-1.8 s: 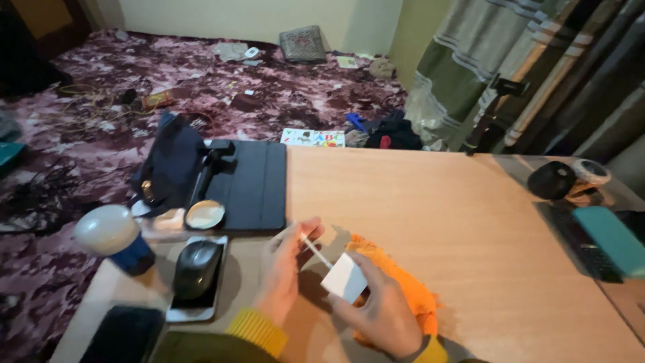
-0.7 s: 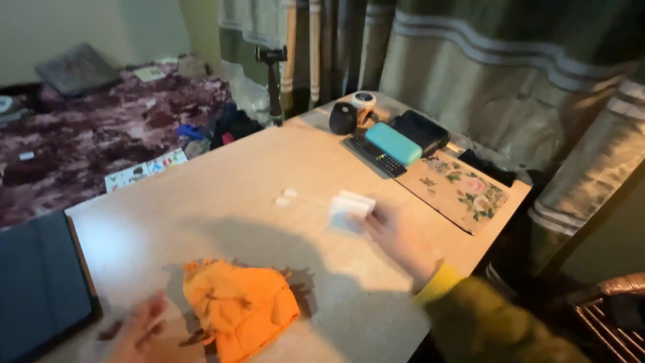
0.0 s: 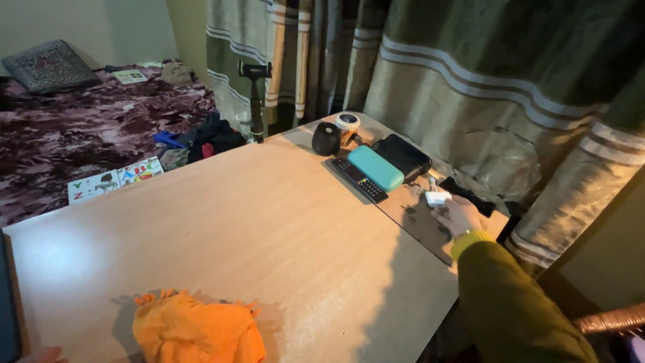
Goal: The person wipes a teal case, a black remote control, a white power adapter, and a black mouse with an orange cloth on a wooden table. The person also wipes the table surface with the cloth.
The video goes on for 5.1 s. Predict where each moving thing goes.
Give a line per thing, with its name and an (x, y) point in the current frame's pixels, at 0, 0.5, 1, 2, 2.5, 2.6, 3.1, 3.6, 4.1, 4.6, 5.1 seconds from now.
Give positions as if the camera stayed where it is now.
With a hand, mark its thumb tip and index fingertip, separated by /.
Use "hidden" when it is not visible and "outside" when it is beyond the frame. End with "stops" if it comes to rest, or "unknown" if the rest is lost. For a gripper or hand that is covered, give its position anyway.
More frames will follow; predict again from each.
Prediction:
white power adapter: (437, 199) (426, 190) (420, 190) stops
orange cloth: (199, 331) (199, 331) (199, 331) (250, 346) (300, 230) (276, 219) (142, 290) (268, 211) (236, 173) (112, 216) (205, 169)
right hand: (446, 197)/(448, 197) (426, 198)/(435, 194) (384, 201)/(381, 194) (232, 361)/(206, 329) (265, 221)/(280, 206) (240, 212)/(258, 193) (107, 312)/(93, 287) (243, 214)/(241, 192) (208, 167)/(214, 154) (70, 227)/(70, 203) (172, 165)/(182, 153)

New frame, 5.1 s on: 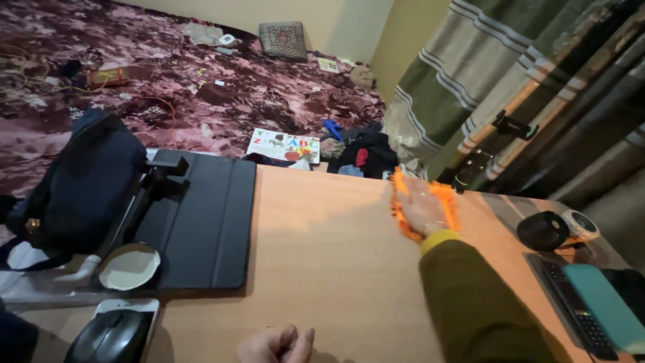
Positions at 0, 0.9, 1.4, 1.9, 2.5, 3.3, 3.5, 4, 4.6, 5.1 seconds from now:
orange cloth: (424, 205) (458, 259) (337, 265) (429, 269) (491, 314) (455, 359) outside outside outside outside
left hand: (309, 332)/outside (309, 327)/(278, 355) (304, 325)/(274, 354) (301, 328)/(268, 356) (302, 321)/(271, 350) (297, 333)/outside (298, 335)/outside (294, 332)/outside (299, 332)/outside (287, 333)/outside
right hand: (399, 186)/(404, 176) (431, 235)/(441, 221) (302, 259)/(311, 227) (399, 257)/(403, 232) (460, 292)/(471, 270) (417, 348)/(419, 306) (497, 343)/(499, 310) outside (368, 354)/(381, 312) outside

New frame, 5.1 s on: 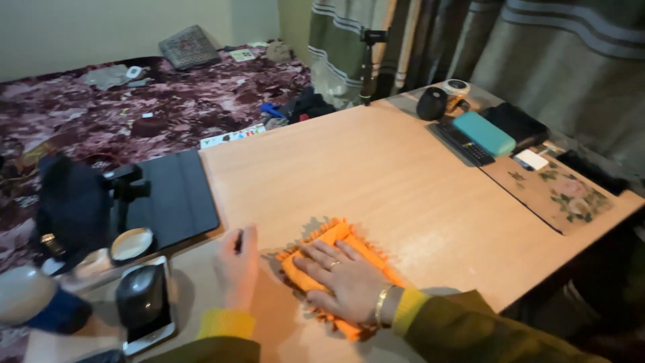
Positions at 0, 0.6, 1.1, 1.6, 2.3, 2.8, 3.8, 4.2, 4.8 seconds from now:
orange cloth: (340, 275) (494, 232) (421, 260) (278, 338) (460, 253) (335, 256) (276, 250) (281, 253) (279, 255)
black computer mouse: (141, 294) (141, 294) (149, 305) (150, 293) (183, 250) (243, 225) (250, 228) stops
left hand: (250, 228)/(242, 254) (245, 223)/(231, 252) (170, 266)/(135, 274) (170, 279)/(135, 272) (203, 240)/(184, 227) (225, 219)/(257, 214) (224, 214)/(250, 209) (223, 213)/(262, 210) (222, 212)/(262, 210)
right hand: (305, 293)/(294, 258) (458, 219)/(458, 196) (384, 265)/(383, 231) outside/(233, 352) (443, 256)/(420, 238) (308, 223)/(301, 210) (258, 238)/(255, 230) stops

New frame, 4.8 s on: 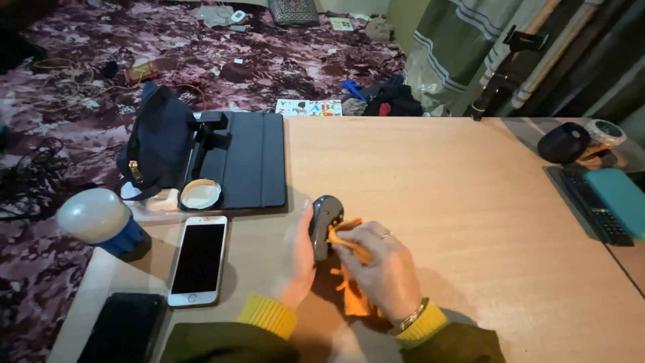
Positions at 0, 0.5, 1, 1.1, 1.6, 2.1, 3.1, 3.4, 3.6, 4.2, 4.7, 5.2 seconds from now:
orange cloth: (353, 270) (358, 266) (359, 264) (365, 259) (342, 279) (357, 269) (334, 288) (340, 279) (339, 279) (367, 256) (343, 273) (371, 254)
black computer mouse: (326, 226) (332, 229) (341, 228) (339, 231) (333, 223) (325, 226) (311, 220) (322, 219) (328, 223) (343, 241) (333, 222) (345, 237)
left hand: (308, 201)/(347, 212) (314, 205)/(344, 210) (329, 211)/(359, 212) (326, 208)/(360, 215) (311, 202)/(348, 227) (306, 204)/(343, 205) (295, 196)/(320, 213) (310, 199)/(343, 222) (314, 202)/(342, 230) (322, 207)/(362, 220) (302, 204)/(336, 206) (328, 213)/(347, 213)
right hand: (337, 248)/(337, 235) (343, 241)/(345, 229) (346, 239)/(352, 218) (357, 228)/(360, 212) (326, 260)/(326, 246) (342, 238)/(344, 225) (314, 268)/(315, 256) (323, 263)/(325, 247) (320, 266)/(321, 248) (368, 227)/(365, 217) (333, 255)/(336, 242) (369, 225)/(369, 217)

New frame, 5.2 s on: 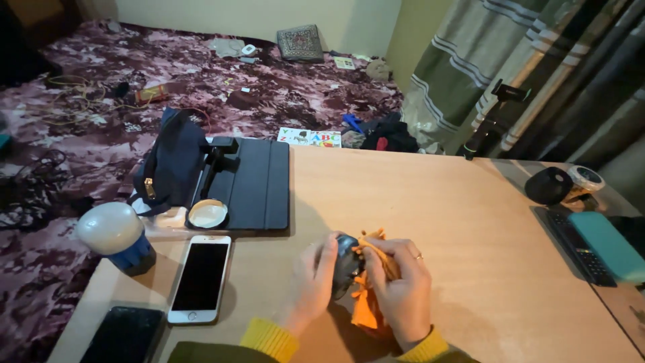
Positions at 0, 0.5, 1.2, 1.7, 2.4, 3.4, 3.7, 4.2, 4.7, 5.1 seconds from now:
orange cloth: (370, 280) (340, 304) (372, 275) (338, 298) (374, 282) (367, 284) (352, 291) (377, 283) (340, 297) (338, 306)
black computer mouse: (346, 263) (326, 245) (348, 261) (335, 241) (350, 261) (340, 254) (343, 245) (354, 264) (336, 241) (325, 237)
left hand: (331, 238)/(347, 240) (301, 224)/(343, 244) (336, 238)/(362, 253) (305, 235)/(337, 216) (338, 242)/(361, 239) (325, 234)/(342, 234) (325, 232)/(352, 237) (352, 250)/(366, 242) (316, 229)/(353, 241) (303, 224)/(350, 242)
right hand: (369, 252)/(369, 245) (325, 278)/(326, 269) (372, 249)/(374, 240) (327, 278)/(328, 269) (378, 243)/(375, 236) (363, 254)/(363, 248) (341, 272)/(343, 261) (379, 243)/(375, 238) (330, 275)/(333, 268) (323, 284)/(323, 279)

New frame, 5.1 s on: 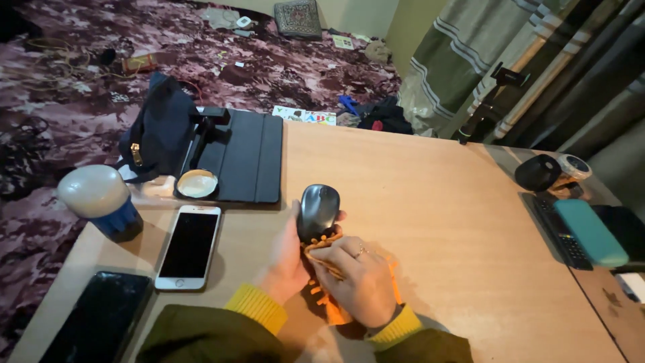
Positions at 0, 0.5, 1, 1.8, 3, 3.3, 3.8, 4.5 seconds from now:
orange cloth: (329, 279) (371, 258) (346, 267) (339, 272) (348, 264) (338, 270) (368, 258) (354, 272)
black computer mouse: (317, 213) (344, 238) (326, 219) (319, 215) (326, 221) (326, 216) (344, 237) (327, 222)
left hand: (296, 198)/(343, 218) (327, 216)/(354, 218) (305, 205)/(331, 210) (302, 201)/(336, 217) (311, 205)/(342, 217) (310, 204)/(348, 214) (339, 223)/(356, 229) (309, 207)/(331, 208)
right hand: (314, 258)/(314, 252) (372, 223)/(372, 215) (335, 244)/(335, 233) (324, 250)/(324, 240) (341, 237)/(345, 231) (324, 247)/(328, 242) (366, 225)/(367, 217) (349, 236)/(349, 229)

